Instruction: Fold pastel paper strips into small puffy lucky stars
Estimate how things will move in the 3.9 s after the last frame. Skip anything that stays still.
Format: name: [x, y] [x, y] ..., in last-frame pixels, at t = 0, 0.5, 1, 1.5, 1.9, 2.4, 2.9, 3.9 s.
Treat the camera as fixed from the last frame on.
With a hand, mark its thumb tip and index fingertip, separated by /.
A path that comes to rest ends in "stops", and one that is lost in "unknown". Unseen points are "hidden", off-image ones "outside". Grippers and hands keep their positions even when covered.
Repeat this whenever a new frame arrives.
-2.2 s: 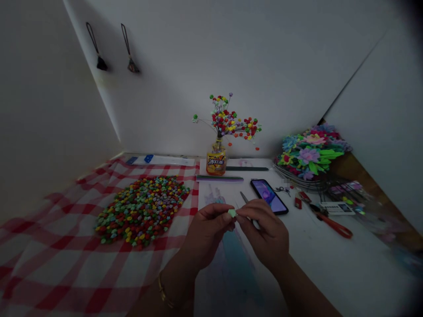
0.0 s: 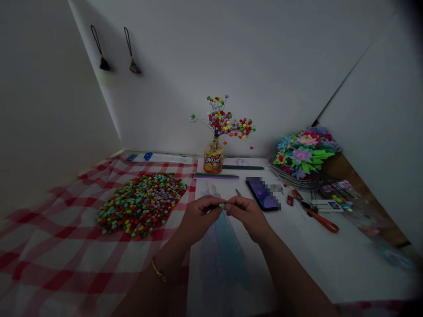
left hand: [223, 209]/[226, 203] [224, 212]/[223, 201] [222, 208]/[226, 204] [222, 210]/[223, 209] [222, 211]/[222, 213] [220, 212]/[219, 212] [221, 208]/[220, 208] [222, 212]/[223, 204]
right hand: [225, 206]/[226, 210] [229, 205]/[230, 211] [226, 211]/[229, 219] [227, 210]/[226, 217] [225, 211]/[226, 217] [223, 213]/[226, 220] [226, 208]/[225, 211] [227, 208]/[228, 212]

